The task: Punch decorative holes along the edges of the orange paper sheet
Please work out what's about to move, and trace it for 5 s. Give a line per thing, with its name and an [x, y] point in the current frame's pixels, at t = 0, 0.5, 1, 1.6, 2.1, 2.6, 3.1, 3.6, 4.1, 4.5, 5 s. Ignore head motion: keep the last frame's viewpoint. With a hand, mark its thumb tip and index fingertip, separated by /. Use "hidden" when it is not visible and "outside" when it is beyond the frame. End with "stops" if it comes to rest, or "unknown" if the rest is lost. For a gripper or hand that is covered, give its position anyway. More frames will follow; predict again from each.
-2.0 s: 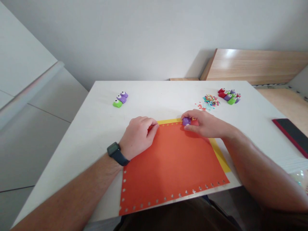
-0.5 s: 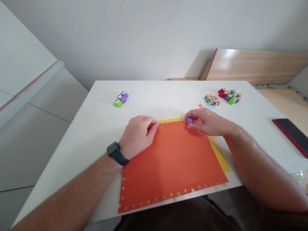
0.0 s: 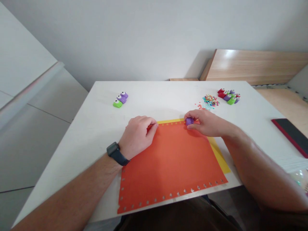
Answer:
purple craft punch: [189, 121] [189, 121] [189, 121] [192, 120] [192, 119] [192, 119] [192, 119] [192, 119] [191, 116] [191, 114] [192, 112]
right hand: [189, 127]/[185, 123] [189, 126]/[185, 123] [189, 128]/[185, 122] [194, 125]/[189, 122] [193, 125]/[190, 122] [192, 125]/[189, 122] [192, 124]/[189, 121] [192, 125]/[188, 121] [191, 120]/[187, 117] [191, 115]/[188, 117] [192, 110]/[189, 113]

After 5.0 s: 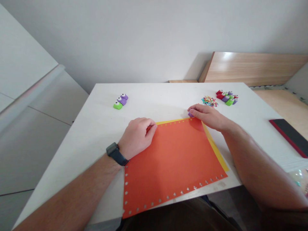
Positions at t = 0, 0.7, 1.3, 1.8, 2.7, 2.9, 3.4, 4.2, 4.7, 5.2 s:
orange paper sheet: [171, 158] [171, 159] [171, 159] [171, 159] [170, 158] [169, 158] [168, 157] [168, 154] [166, 153] [165, 155]
purple craft punch: [191, 114] [194, 108] [196, 107] [196, 106] [195, 107] [196, 104] [195, 106] [194, 106] [192, 113] [193, 116]
right hand: [190, 112]/[188, 114] [195, 99]/[192, 111] [194, 103]/[194, 110] [195, 101]/[195, 109] [195, 101]/[194, 109] [198, 98]/[196, 106] [197, 100]/[195, 108] [194, 105]/[191, 106] [192, 115]/[187, 113] [192, 119]/[188, 117]

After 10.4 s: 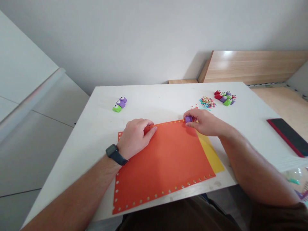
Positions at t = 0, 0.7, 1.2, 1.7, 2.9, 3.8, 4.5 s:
orange paper sheet: [160, 160] [156, 161] [156, 160] [155, 160] stops
purple craft punch: [188, 119] [186, 122] [185, 122] [184, 121] [192, 110] [187, 115] [187, 115]
left hand: [156, 128]/[154, 127] [192, 131]/[187, 121] [189, 132]/[185, 123] [186, 133]/[184, 117] [177, 123]/[179, 121] stops
right hand: [187, 124]/[185, 122] [186, 125]/[182, 123] [185, 127]/[183, 126] [184, 126]/[180, 122] [192, 106]/[191, 110] [186, 118]/[184, 116] [187, 119]/[182, 115]

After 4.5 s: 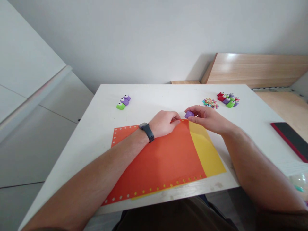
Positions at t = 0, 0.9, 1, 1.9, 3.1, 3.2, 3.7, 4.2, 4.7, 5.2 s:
right hand: [189, 118]/[185, 115] [189, 120]/[185, 115] [188, 121]/[184, 115] [188, 122]/[185, 115] [188, 122]/[185, 115] [188, 122]/[184, 116] [188, 122]/[184, 116] [187, 124]/[183, 118] stops

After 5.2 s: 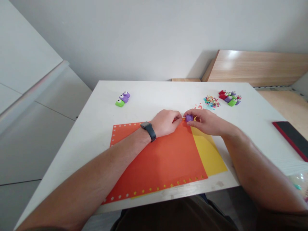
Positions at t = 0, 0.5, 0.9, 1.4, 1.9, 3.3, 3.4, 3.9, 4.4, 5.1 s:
orange paper sheet: [155, 157] [155, 157] [155, 157] [155, 158] [155, 157] [154, 158] [155, 158] [154, 158] [154, 156] [169, 150]
purple craft punch: [189, 118] [189, 118] [189, 119] [188, 119] [189, 119] [195, 109] [198, 108] [199, 109] [201, 104] [204, 100]
left hand: [181, 120]/[182, 122] [181, 120]/[182, 122] [181, 120]/[182, 122] [181, 120]/[182, 122] [181, 120]/[182, 122] [181, 119]/[182, 121] [181, 119]/[182, 121] [182, 118]/[182, 120] [181, 117]/[181, 120] [157, 105]/[155, 109]
right hand: [188, 123]/[184, 119] [188, 124]/[184, 120] [187, 123]/[184, 121] [187, 124]/[184, 121] [188, 124]/[184, 121] [195, 104]/[194, 110] [197, 102]/[196, 109] [198, 101]/[198, 110] [199, 99]/[199, 106] [203, 96]/[200, 99]

